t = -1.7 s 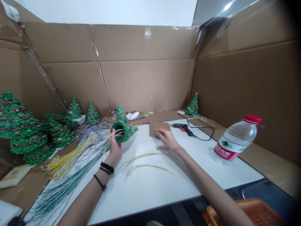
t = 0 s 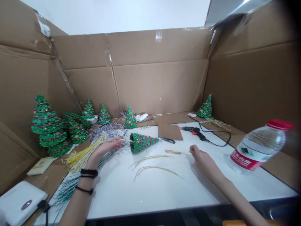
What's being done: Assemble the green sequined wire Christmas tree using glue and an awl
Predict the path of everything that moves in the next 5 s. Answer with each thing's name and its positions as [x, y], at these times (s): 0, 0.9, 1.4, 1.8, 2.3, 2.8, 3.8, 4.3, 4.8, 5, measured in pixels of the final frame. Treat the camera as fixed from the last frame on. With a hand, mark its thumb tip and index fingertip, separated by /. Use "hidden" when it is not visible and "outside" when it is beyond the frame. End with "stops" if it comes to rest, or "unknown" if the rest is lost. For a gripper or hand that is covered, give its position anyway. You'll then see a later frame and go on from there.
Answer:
short cream string: [126, 141] [149, 136] [144, 144] [144, 143] [141, 142] [146, 145] hidden hidden hidden hidden
left hand: [121, 141]/[122, 139] [139, 138]/[137, 143] [143, 144]/[142, 148] [144, 143]/[143, 147] [136, 150]/[133, 154] [137, 141]/[132, 145] [140, 138]/[137, 149] [141, 138]/[137, 149] [140, 140]/[138, 149] [140, 145]/[139, 149]
right hand: [194, 153]/[190, 153] [161, 130]/[160, 135] [147, 143]/[143, 144] [147, 144]/[145, 146] [151, 139]/[150, 141] [149, 143]/[147, 145] [146, 142]/[146, 143] [145, 143]/[146, 144] [148, 143]/[148, 148] [147, 145]/[146, 149]

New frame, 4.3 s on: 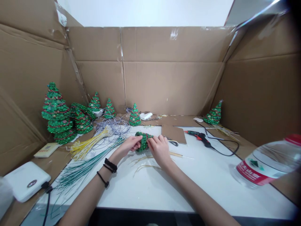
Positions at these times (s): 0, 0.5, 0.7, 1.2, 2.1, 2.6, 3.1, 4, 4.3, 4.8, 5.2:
green sequined cone tree: [144, 141] [145, 142] [145, 142] [146, 142] [145, 142] [146, 142] [146, 142] [149, 143] [149, 143] stops
black and orange glue gun: [200, 136] [200, 136] [200, 136] [200, 136] [200, 136] [200, 136] [200, 136] [200, 136] [199, 135] [203, 132] [169, 129]
left hand: [144, 136]/[139, 146] [143, 138]/[140, 146] [142, 142]/[141, 146] [142, 145]/[141, 147] [142, 142]/[140, 148] [142, 144]/[139, 148] [142, 145]/[142, 148] [145, 145]/[144, 147] [145, 145]/[146, 147] [146, 145]/[147, 147] [145, 143]/[144, 147]
right hand: [148, 141]/[148, 143] [151, 141]/[150, 146] [149, 143]/[148, 147] [156, 141]/[158, 147] [150, 145]/[151, 148] [154, 145]/[156, 148] [155, 143]/[156, 147] [187, 129]/[186, 129] [196, 138]/[207, 138] [199, 134]/[206, 137] [169, 133]/[169, 131]

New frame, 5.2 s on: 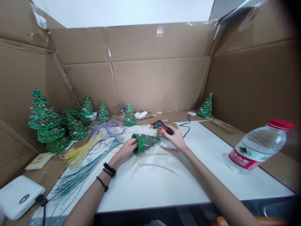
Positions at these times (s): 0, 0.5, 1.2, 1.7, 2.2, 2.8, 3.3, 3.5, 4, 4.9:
black and orange glue gun: [162, 126] [157, 133] [157, 134] [184, 125] [187, 130] stops
left hand: [141, 143]/[140, 147] [141, 143]/[143, 145] [141, 143]/[143, 145] [142, 145]/[145, 145] [139, 146]/[139, 148] [140, 144]/[139, 146] [142, 145]/[141, 147] [142, 145]/[141, 147] [143, 145]/[143, 146] [142, 144]/[145, 142]
right hand: [163, 130]/[164, 128] [161, 137]/[160, 133] [161, 137]/[159, 132] [182, 127]/[187, 130] [163, 130]/[163, 124] [144, 144]/[141, 135] stops

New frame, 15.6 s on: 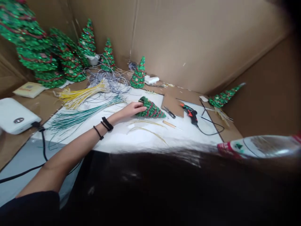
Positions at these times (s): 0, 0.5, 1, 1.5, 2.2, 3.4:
green sequined cone tree: [150, 110] [151, 110] [149, 108] [149, 107] [149, 107] [151, 103]

